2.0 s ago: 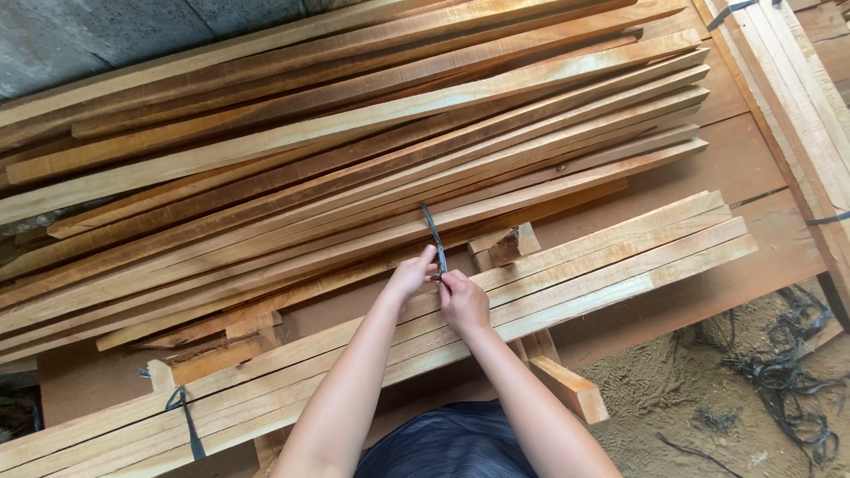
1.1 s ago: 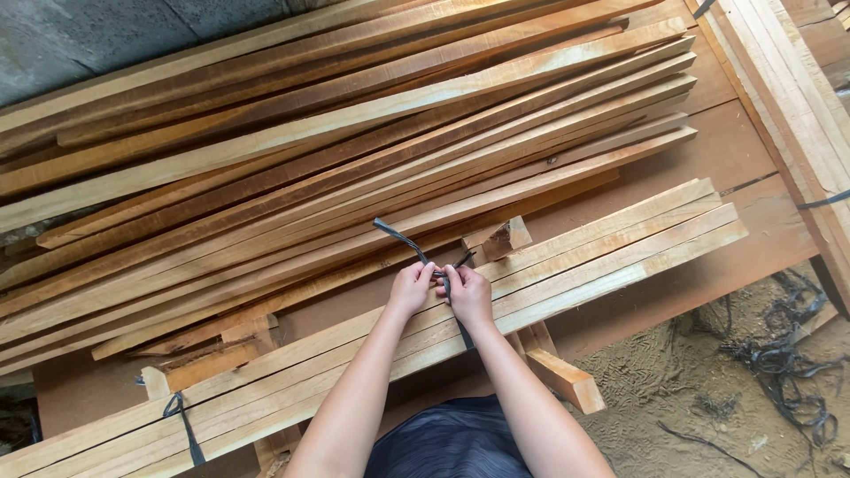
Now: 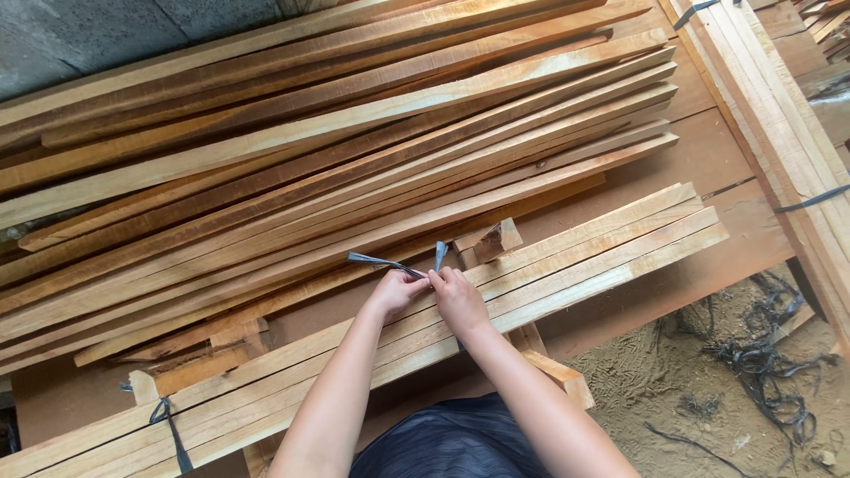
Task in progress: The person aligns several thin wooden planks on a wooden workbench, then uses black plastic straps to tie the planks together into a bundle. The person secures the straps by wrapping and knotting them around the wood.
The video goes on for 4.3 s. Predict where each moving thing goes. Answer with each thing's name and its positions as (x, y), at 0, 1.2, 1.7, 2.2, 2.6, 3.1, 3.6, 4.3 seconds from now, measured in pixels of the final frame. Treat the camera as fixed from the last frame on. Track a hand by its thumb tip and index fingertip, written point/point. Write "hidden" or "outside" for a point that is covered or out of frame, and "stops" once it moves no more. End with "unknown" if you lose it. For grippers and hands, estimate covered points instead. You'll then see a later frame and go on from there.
black plastic strap: (429, 276) (428, 280) (427, 275) (431, 285) (429, 283) (434, 283) (437, 292) (438, 294)
left hand: (429, 280)/(434, 280) (423, 273)/(430, 279) (422, 258)/(428, 268) (422, 257)/(429, 269) (424, 254)/(428, 265) (430, 254)/(436, 265) (441, 374)/(422, 285) (440, 345)/(420, 283)
right hand: (437, 287)/(432, 273) (431, 288)/(426, 276) (427, 281)/(424, 279) (439, 303)/(435, 298) (443, 302)/(435, 298) (441, 306)/(436, 303) stops

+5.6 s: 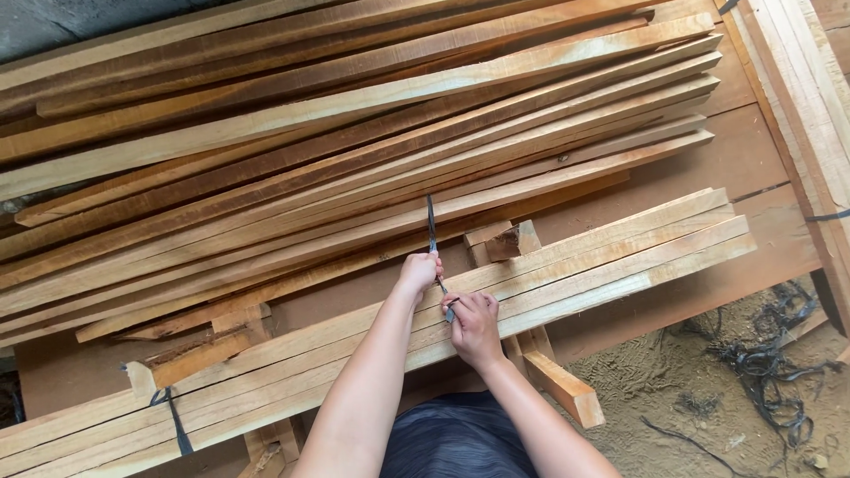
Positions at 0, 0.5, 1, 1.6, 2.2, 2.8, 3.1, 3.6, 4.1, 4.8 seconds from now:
left hand: (436, 250)/(441, 264) (433, 246)/(440, 262) (417, 265)/(425, 276) (417, 259)/(423, 269) (433, 278)/(439, 276) (436, 277)/(443, 272) (435, 276)/(439, 274) (440, 280)/(438, 280) (439, 280)/(442, 281) (447, 276)/(444, 284)
right hand: (454, 312)/(446, 309) (448, 280)/(441, 276) (433, 273)/(437, 284) (433, 273)/(430, 274) (432, 274)/(430, 278) (438, 268)/(440, 274) (434, 277)/(447, 273) (445, 280)/(445, 279) (443, 282)/(442, 294) (434, 290)/(447, 301)

